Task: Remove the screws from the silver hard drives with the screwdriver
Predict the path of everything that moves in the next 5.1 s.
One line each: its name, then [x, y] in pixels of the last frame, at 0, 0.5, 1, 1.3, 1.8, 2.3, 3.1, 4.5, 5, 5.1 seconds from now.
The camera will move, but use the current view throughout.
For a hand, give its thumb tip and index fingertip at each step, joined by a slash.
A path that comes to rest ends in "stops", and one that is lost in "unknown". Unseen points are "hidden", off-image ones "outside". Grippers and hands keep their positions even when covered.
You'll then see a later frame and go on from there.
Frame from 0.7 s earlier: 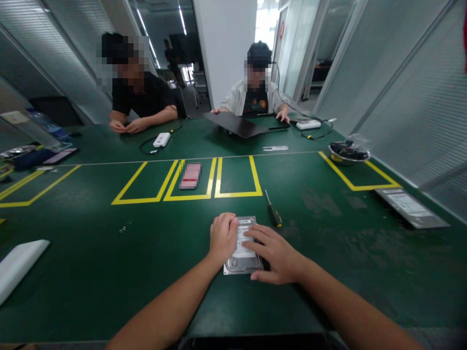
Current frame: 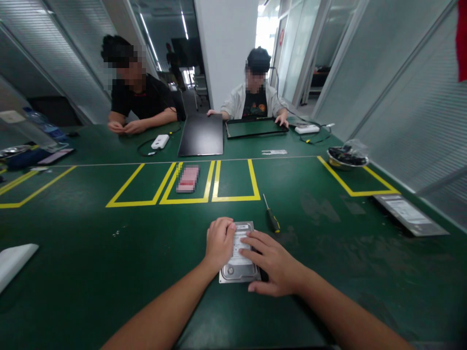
left hand: [232, 224]/[235, 227] [231, 223]/[234, 227] [228, 220]/[232, 224] [226, 219]/[231, 223] [221, 216]/[225, 222] [214, 213]/[217, 219] [214, 218]/[216, 216] [219, 220]/[219, 220] stops
right hand: [251, 296]/[240, 253] [250, 292]/[240, 252] [248, 289]/[239, 253] [249, 287]/[239, 253] [242, 285]/[235, 250] [240, 282]/[233, 249] [241, 282]/[233, 249] [241, 285]/[234, 250] stops

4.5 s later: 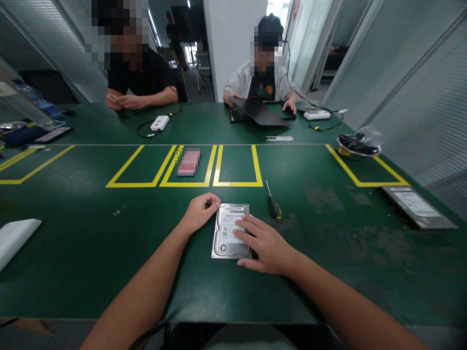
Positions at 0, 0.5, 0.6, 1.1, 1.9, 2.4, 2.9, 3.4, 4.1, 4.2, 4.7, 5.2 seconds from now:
black and yellow screwdriver: [274, 205] [274, 205] [274, 205] [274, 205] [274, 205] [271, 200] [273, 199] [272, 195] [231, 180] [228, 184] [225, 187] [224, 187]
left hand: [220, 204]/[220, 204] [221, 205]/[221, 204] [220, 205]/[221, 204] [220, 205]/[221, 203] [219, 204]/[221, 207] [219, 206]/[222, 203] [226, 215]/[222, 209] [228, 218]/[223, 211] [219, 209]/[219, 207] [218, 208]/[219, 206] [222, 212]/[221, 210] [222, 211]/[221, 208]
right hand: [240, 266]/[234, 233] [243, 266]/[235, 234] [243, 266]/[236, 233] [261, 223]/[259, 212] [269, 214]/[269, 207] [271, 212]/[270, 202] [271, 209]/[269, 203] [267, 197]/[266, 181] [227, 176]/[229, 159] [225, 181]/[228, 165] [223, 185]/[226, 174] [221, 186]/[225, 176]

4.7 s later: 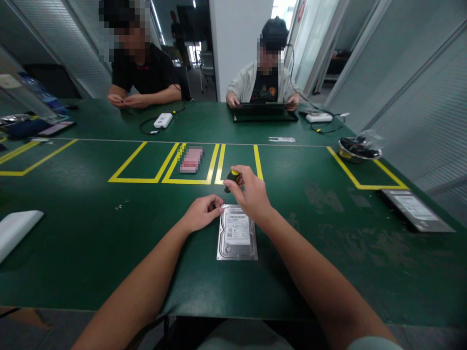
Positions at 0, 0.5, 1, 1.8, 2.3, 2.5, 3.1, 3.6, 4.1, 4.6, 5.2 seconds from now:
right hand: [226, 182]/[229, 171] [225, 183]/[228, 173] [225, 183]/[227, 172] [220, 181]/[223, 176] [220, 177]/[222, 176] [222, 175]/[228, 174] [222, 175]/[226, 173] [220, 175]/[225, 175] [222, 179]/[221, 176] [222, 178]/[221, 177] [225, 178]/[222, 173]

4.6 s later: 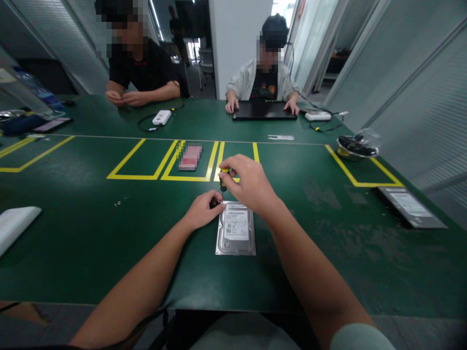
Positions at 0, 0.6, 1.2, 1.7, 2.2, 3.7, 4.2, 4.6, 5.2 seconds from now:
right hand: [222, 174]/[220, 173] [224, 173]/[221, 169] [220, 176]/[218, 174] [220, 176]/[216, 175] [221, 175]/[213, 172] [218, 175]/[215, 174] [217, 177]/[216, 176] [216, 178]/[214, 173] [217, 180]/[211, 177]

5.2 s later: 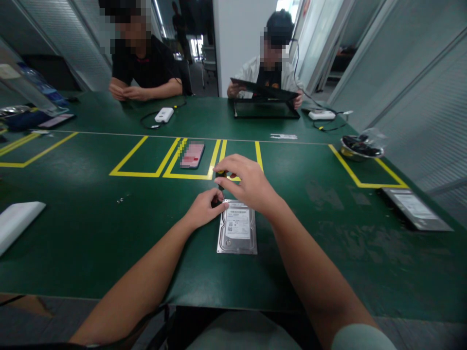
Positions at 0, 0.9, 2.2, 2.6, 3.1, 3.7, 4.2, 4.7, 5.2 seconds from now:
black and yellow screwdriver: [221, 182] [220, 181] [220, 180] [220, 179] [222, 180] [222, 180] [222, 181] [223, 180] [262, 160]
right hand: [219, 178]/[214, 175] [221, 175]/[214, 174] [220, 173]/[213, 169] [222, 171]/[215, 169] [217, 174]/[213, 170] [218, 175]/[216, 169] [220, 174]/[215, 168] [221, 173]/[215, 168] [256, 160]/[257, 154]

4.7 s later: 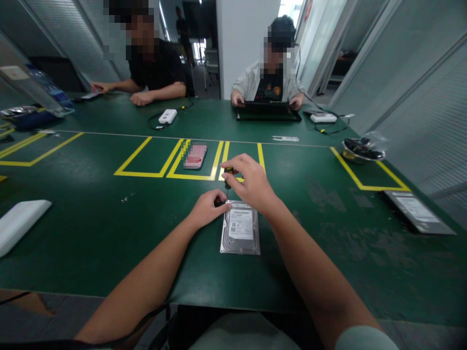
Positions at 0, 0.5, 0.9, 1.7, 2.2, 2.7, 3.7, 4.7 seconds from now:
black and yellow screwdriver: [228, 181] [266, 161] [277, 189] [283, 206] stops
left hand: [230, 205]/[225, 201] [234, 210]/[229, 197] [238, 217]/[231, 202] [238, 216]/[231, 203] [237, 217]/[232, 202] [231, 212]/[228, 198] [135, 201]/[130, 201] [128, 199]/[125, 200]
right hand: [226, 174]/[220, 169] [260, 161]/[261, 155] [276, 192]/[280, 189] [265, 216]/[267, 201] [254, 263]/[244, 224] [248, 263]/[240, 224] stops

